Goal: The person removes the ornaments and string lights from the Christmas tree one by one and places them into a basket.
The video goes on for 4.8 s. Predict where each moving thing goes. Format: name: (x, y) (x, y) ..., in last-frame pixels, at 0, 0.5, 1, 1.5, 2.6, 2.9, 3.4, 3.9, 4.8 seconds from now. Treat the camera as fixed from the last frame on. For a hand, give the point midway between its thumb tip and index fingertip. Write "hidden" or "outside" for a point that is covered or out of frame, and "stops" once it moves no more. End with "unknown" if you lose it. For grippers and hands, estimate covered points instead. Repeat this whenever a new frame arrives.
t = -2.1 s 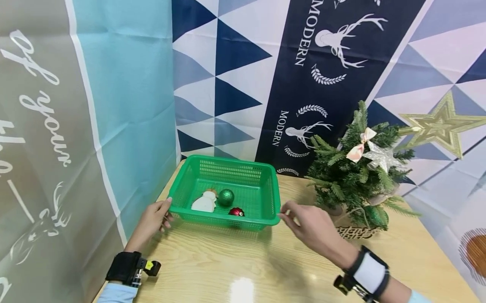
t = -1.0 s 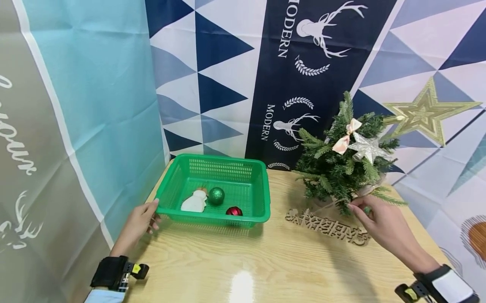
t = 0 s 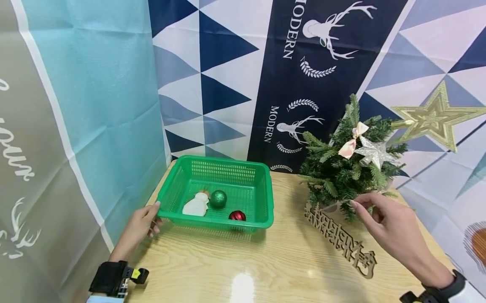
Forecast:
wooden Merry Christmas sign ornament: (337, 237) (334, 237) (322, 237) (309, 236) (305, 224) (308, 225) (299, 220) (292, 217) (277, 217)
right hand: (362, 206) (357, 210) (348, 211) (341, 206) (335, 198) (334, 197) (325, 192) (317, 190) (301, 187)

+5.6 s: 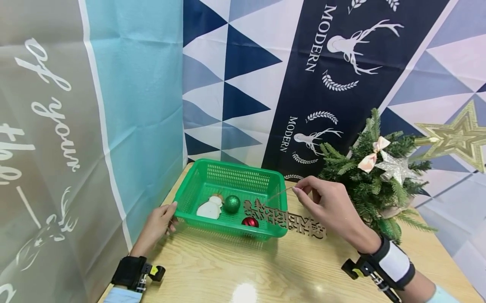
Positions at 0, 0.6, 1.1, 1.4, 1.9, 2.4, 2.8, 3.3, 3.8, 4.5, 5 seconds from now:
wooden Merry Christmas sign ornament: (284, 219) (270, 218) (264, 215) (261, 213) (251, 215) (249, 216) (242, 216) (238, 218) (236, 219) hidden hidden
right hand: (304, 191) (295, 191) (286, 188) (281, 186) (272, 188) (264, 190) (259, 191) (252, 195) (248, 202) (243, 215) (284, 221)

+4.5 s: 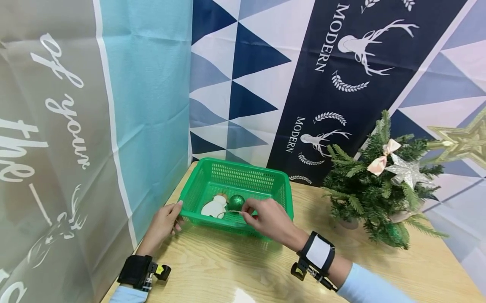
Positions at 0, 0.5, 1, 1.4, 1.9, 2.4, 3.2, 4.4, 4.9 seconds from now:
silver glitter star ornament: (408, 173) (408, 173) (408, 173) (408, 173) (409, 171) (420, 169) (426, 167) (411, 174) (403, 180)
right hand: (249, 216) (292, 223) (444, 190) (438, 185) (439, 187) (455, 186) (465, 183) (451, 188) (443, 193)

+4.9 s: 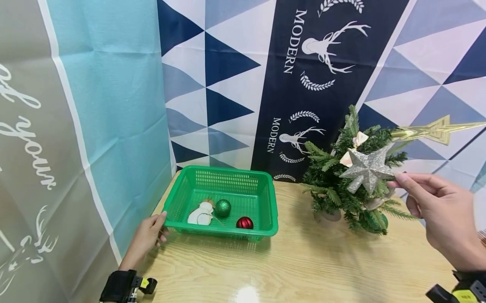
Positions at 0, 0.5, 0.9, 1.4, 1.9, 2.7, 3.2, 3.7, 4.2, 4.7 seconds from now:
silver glitter star ornament: (368, 169) (357, 174) (348, 181) (339, 186) (332, 188) (321, 192) (313, 194) (304, 196) (292, 198) (284, 200)
right hand: (405, 177) (393, 182) (383, 187) (373, 191) (366, 193) (353, 197) (345, 199) (334, 200) (323, 200) (313, 202)

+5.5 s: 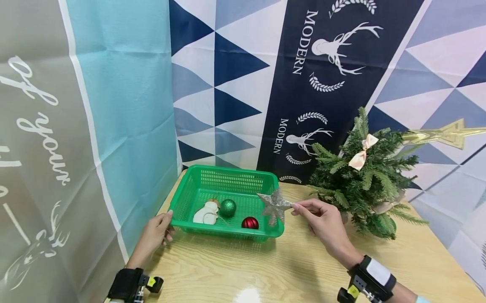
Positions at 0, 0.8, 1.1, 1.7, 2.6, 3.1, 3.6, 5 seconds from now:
silver glitter star ornament: (274, 205) (261, 214) (260, 222) (247, 222) stops
pale pink ribbon bow: (364, 151) (364, 151) (364, 151) (364, 151) (363, 151) (365, 149) (377, 145) (362, 156)
right hand: (302, 207) (286, 213) (285, 219) (303, 221) (371, 156) (375, 154) (388, 151) (375, 164)

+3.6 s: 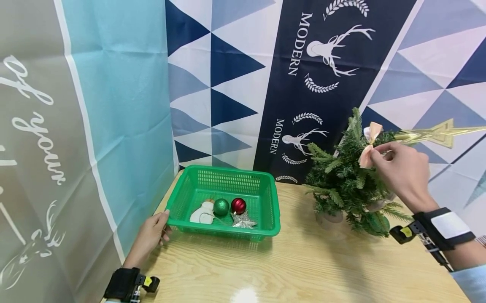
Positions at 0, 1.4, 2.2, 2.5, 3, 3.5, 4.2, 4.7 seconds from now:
pale pink ribbon bow: (370, 145) (356, 155) (349, 162) (347, 165) (343, 170) (340, 173) (329, 180) (321, 185)
right hand: (381, 151) (368, 163) (362, 171) (361, 172) (357, 178) (353, 182) (343, 186) (335, 192)

